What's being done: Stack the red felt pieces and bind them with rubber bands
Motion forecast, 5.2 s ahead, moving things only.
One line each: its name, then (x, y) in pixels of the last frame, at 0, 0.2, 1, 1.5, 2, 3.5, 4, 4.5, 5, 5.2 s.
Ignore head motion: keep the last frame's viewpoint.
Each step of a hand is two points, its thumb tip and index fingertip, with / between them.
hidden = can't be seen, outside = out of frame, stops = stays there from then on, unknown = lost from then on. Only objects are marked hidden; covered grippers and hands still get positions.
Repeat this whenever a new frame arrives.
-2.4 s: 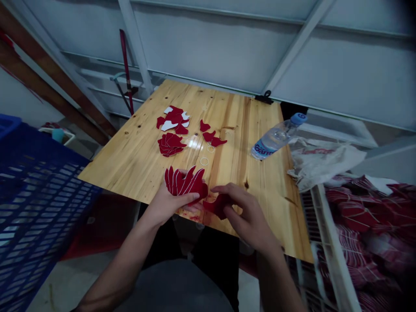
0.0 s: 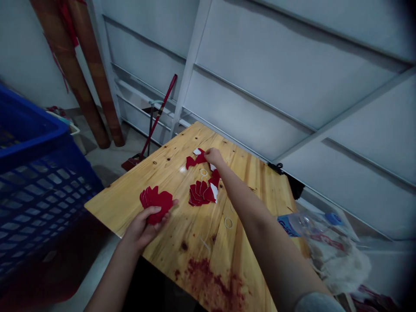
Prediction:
stack of red felt pieces: (156, 202) (156, 202) (155, 200) (154, 202) (155, 201) (158, 202) (158, 202) (160, 202) (166, 207) (189, 223)
white-backed red felt piece: (197, 152) (197, 152) (197, 152) (197, 152) (197, 152) (197, 152) (197, 152) (201, 151) (217, 180) (219, 234)
red felt piece: hidden hidden (211, 151) (217, 181) (228, 183) (231, 183) (231, 183) hidden hidden hidden
left hand: (163, 210)/(168, 197) (161, 210)/(166, 196) (161, 209)/(166, 194) (160, 211)/(165, 197) (160, 212)/(164, 200) (164, 212)/(165, 201) (164, 212)/(166, 202) (166, 211)/(168, 195) (176, 213)/(180, 208) (200, 234)/(200, 220)
right hand: (203, 158)/(203, 159) (201, 162)/(205, 163) (215, 157)/(216, 157) (219, 187)/(219, 183) (232, 191)/(232, 190) (224, 168)/(224, 171) (231, 175)/(232, 175) (202, 153)/(204, 153) (222, 186)/(223, 177) (231, 259)/(220, 241)

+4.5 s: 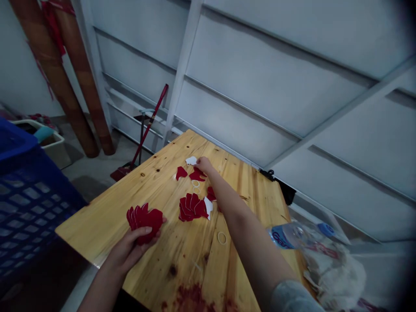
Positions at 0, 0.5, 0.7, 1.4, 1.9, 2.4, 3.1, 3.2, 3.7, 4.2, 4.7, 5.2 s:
stack of red felt pieces: (145, 220) (151, 227) (174, 246) (234, 297) outside outside outside outside outside (215, 298) (236, 308) outside
white-backed red felt piece: (192, 160) (204, 197) (209, 269) (252, 310) hidden hidden hidden hidden hidden hidden hidden hidden
left hand: (152, 231)/(155, 211) (161, 234)/(166, 227) (187, 259)/(188, 241) outside/(237, 294) outside outside/(246, 311) outside outside outside outside/(226, 282) outside/(239, 284) outside/(247, 295)
right hand: (192, 163)/(194, 162) (210, 203)/(211, 192) (218, 295)/(207, 270) outside/(250, 287) outside outside outside outside outside/(235, 298) (224, 311)/(218, 272) outside/(232, 285) outside/(247, 294)

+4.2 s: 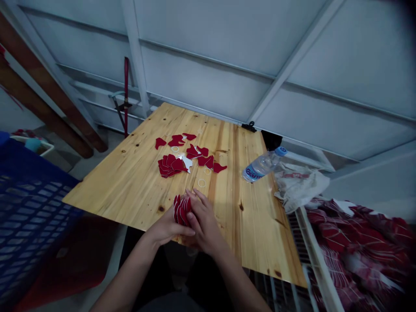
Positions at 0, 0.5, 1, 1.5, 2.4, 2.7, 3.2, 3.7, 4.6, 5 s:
stack of red felt pieces: (183, 210) (197, 210) (205, 216) (209, 222) (201, 224) (199, 223) (192, 210) (184, 203) (148, 192) (182, 191)
rubber band: hidden hidden hidden hidden hidden hidden hidden hidden (178, 148) (193, 183)
left hand: (196, 236)/(197, 203) (202, 233)/(204, 201) (210, 237)/(213, 207) (212, 242)/(217, 213) unknown
right hand: (188, 214)/(183, 195) (188, 217)/(192, 198) (193, 225)/(201, 199) (197, 228)/(200, 209) (187, 241)/(187, 206) (188, 226)/(184, 213) (187, 206)/(186, 198) (176, 202)/(174, 189) (181, 151)/(180, 153) (189, 187)/(194, 186)

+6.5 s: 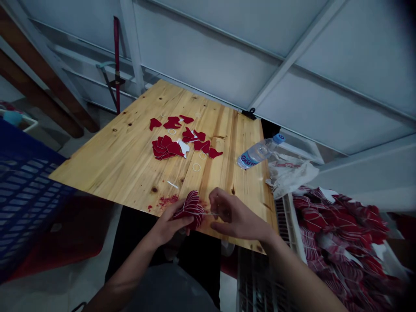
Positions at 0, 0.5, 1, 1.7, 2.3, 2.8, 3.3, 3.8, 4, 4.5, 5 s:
stack of red felt pieces: (192, 209) (186, 202) (181, 202) (187, 198) (178, 192) (185, 209) (178, 227) (171, 203) (177, 202) (175, 190) (176, 187)
rubber band: (205, 213) (197, 203) (189, 206) (187, 199) (176, 191) (195, 207) (200, 217) (179, 200) (184, 198) (179, 187) (174, 185)
left hand: (195, 216)/(199, 205) (191, 208)/(192, 197) (182, 208)/(185, 196) (180, 201)/(185, 184) (185, 199)/(188, 169) (181, 210)/(189, 198) (170, 226)/(179, 213) (166, 199)/(171, 192) (180, 196)/(172, 192) (186, 192)/(174, 192) (171, 188)/(169, 185)
right hand: (211, 220)/(212, 208) (212, 198)/(203, 191) (181, 224)/(184, 201) (181, 213)/(185, 200) (183, 204)/(186, 190) (211, 197)/(204, 183) (204, 205)/(229, 212) (208, 202)/(194, 206) (206, 208)/(197, 206) (184, 211)/(185, 211) (188, 201)/(181, 198)

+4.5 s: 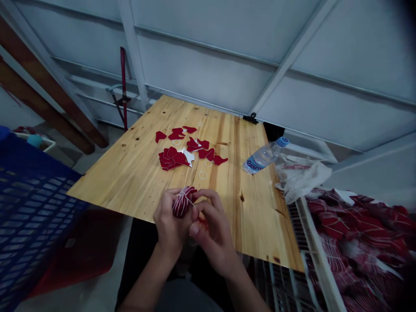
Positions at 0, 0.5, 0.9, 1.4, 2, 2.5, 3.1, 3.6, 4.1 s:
stack of red felt pieces: (184, 201) (185, 198) (196, 213) (202, 204) (211, 198) (240, 225) hidden outside hidden
rubber band: (187, 198) (183, 196) (195, 213) (205, 202) (211, 196) (238, 223) hidden hidden hidden
left hand: (194, 202)/(183, 203) (179, 199)/(178, 196) (184, 221)/(189, 206) (202, 211)/(194, 187) (204, 195)/(200, 188) (243, 226)/(234, 199) (343, 302)/(326, 276) (301, 256)/(288, 246) (216, 192)/(212, 193)
right hand: (194, 222)/(195, 222) (197, 212)/(190, 209) (214, 215)/(197, 206) (220, 197)/(209, 200) (223, 206)/(220, 209) (243, 236)/(246, 223) outside outside (269, 222)/(263, 218)

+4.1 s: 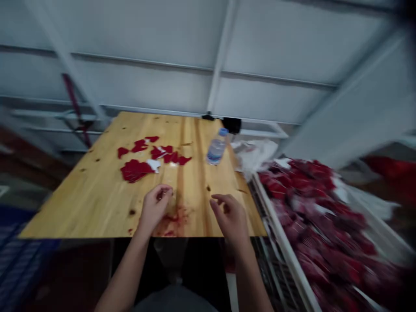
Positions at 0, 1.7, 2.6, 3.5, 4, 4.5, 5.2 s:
fanned pile of red felt pieces: (136, 171) (132, 169) (130, 178) (132, 166) (129, 174) (148, 166) (147, 157)
small bunch of red felt pieces: hidden hidden (118, 170) (126, 175) (122, 172) (126, 173) (131, 174)
left hand: (171, 190)/(171, 191) (124, 171)/(126, 167) (126, 182)/(125, 179) (123, 179)/(123, 178) (118, 179)/(122, 180) unknown
right hand: (216, 201)/(215, 199) (133, 159)/(134, 156) (130, 179)/(127, 173) (135, 164)/(132, 161) (131, 175)/(125, 174) (145, 165)/(145, 165) (144, 158)/(144, 157)

